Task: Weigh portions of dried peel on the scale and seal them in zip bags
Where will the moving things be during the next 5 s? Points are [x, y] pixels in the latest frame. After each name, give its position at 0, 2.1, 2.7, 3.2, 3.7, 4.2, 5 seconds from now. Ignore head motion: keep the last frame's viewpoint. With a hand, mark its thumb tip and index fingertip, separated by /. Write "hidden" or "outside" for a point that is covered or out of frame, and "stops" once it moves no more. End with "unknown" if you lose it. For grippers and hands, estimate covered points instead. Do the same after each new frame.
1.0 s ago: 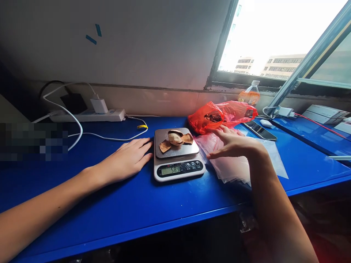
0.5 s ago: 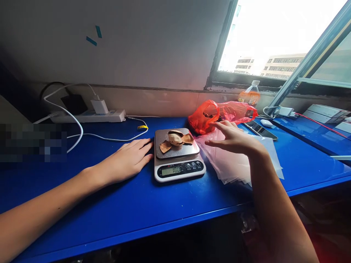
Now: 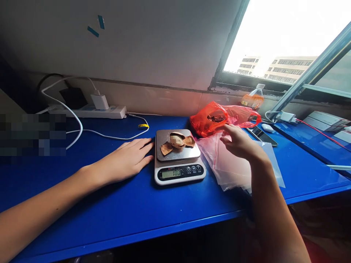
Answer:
clear zip bag: [235, 162] [205, 218] [192, 218] [164, 236] [159, 236] [162, 224] [184, 198]
left hand: [151, 156]/[154, 144] [182, 209]/[175, 222] [182, 205]/[183, 190] [170, 212]/[167, 214] [174, 205]/[149, 224] [161, 207]/[146, 211] [150, 180]/[137, 191]

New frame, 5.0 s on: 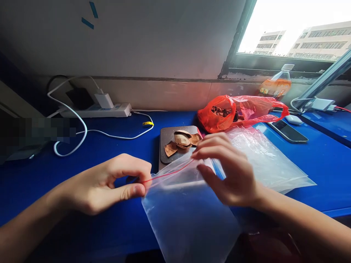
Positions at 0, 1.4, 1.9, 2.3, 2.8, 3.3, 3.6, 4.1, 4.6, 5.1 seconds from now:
clear zip bag: [189, 212] [212, 202] [197, 204] [186, 206] [191, 213] [182, 215] [197, 213] [199, 222] [193, 226] [192, 224]
brown dried peel piece: [195, 140] [195, 140] [195, 140] [195, 140] [195, 140] [195, 140] [195, 140] [198, 140] [181, 177] [185, 199]
left hand: [152, 189]/[138, 200] [175, 218]/[178, 216] unknown

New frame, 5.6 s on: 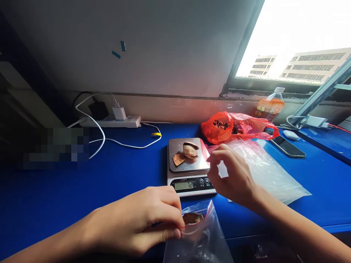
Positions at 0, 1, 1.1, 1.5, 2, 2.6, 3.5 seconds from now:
clear zip bag: [199, 237] [196, 240] [198, 235] [176, 232] [172, 212] [162, 246] [169, 246]
brown dried peel piece: [192, 218] [189, 205] [190, 210] [196, 237] [181, 239] outside outside
bunch of tan dried peel: [187, 153] [187, 151] [189, 164] [192, 206] [185, 195] [180, 236] [186, 235]
left hand: [178, 236]/[179, 246] [179, 216]/[180, 228] [178, 204]/[180, 215] [177, 184]/[181, 194] [169, 161]/[168, 162] [182, 184]/[178, 175] [178, 182]/[162, 186]
right hand: [212, 162]/[205, 164] [185, 156]/[188, 149] [187, 167]/[187, 160] [196, 188]/[186, 191] [198, 167]/[203, 166] [184, 194]/[180, 182] [189, 194]/[189, 180]

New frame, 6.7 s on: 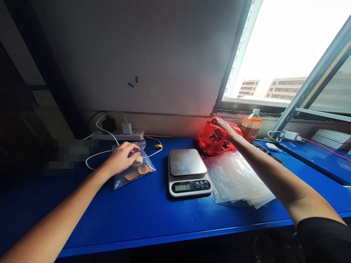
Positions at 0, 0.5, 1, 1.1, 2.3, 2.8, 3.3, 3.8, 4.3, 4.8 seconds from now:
bunch of dark dried peel: hidden [223, 121] [245, 127] [240, 130] [201, 160] stops
right hand: [213, 129]/[212, 127] [223, 124]/[222, 119] [243, 119]/[243, 121] [239, 120]/[237, 121] [212, 137]/[207, 136] [216, 157]/[210, 157] [206, 159]/[204, 157] [205, 159]/[203, 163] [203, 159]/[202, 160] [196, 151]/[193, 151]

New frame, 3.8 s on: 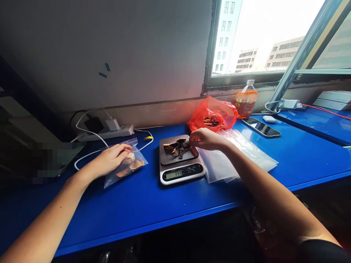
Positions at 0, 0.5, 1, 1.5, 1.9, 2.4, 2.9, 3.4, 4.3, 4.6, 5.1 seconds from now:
dark dried peel piece: hidden hidden hidden hidden hidden hidden hidden hidden [181, 144] [180, 143] [184, 129]
right hand: [194, 143]/[192, 148] [192, 144]/[192, 144] [183, 136]/[181, 137] [184, 126]/[182, 129] [185, 132]/[183, 134] [183, 136]/[181, 134] [175, 148]/[173, 150] [173, 141]/[173, 141] [186, 144]/[181, 135] [184, 143]/[179, 138] [188, 127]/[187, 129]

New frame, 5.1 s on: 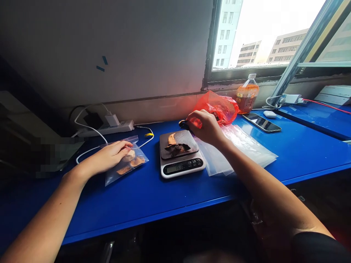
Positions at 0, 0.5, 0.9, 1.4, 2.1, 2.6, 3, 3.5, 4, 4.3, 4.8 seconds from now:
clear zip bag: [239, 148] [239, 148] [239, 148] [239, 148] [239, 148] [239, 148] [239, 148] [239, 148] [239, 148] [223, 151] [193, 172]
dark dried peel piece: [184, 125] [186, 126] [184, 127] [188, 120] [212, 112] [215, 116] hidden hidden hidden hidden hidden
left hand: [131, 148]/[133, 147] [130, 148]/[133, 148] [130, 148]/[133, 148] [130, 148]/[133, 148] [130, 148]/[133, 148] [130, 149]/[133, 149] [130, 149]/[133, 149] [130, 150]/[133, 149] [133, 154]/[135, 149] [133, 155]/[136, 149] [142, 154]/[147, 148]
right hand: [189, 123]/[187, 124] [192, 124]/[192, 125] [189, 122]/[189, 125] [195, 117]/[195, 120] [215, 110]/[214, 110] [220, 111]/[221, 111] [202, 131]/[203, 134] [208, 136]/[205, 139] [200, 140]/[201, 140] [204, 136]/[204, 138] [174, 146]/[172, 150]

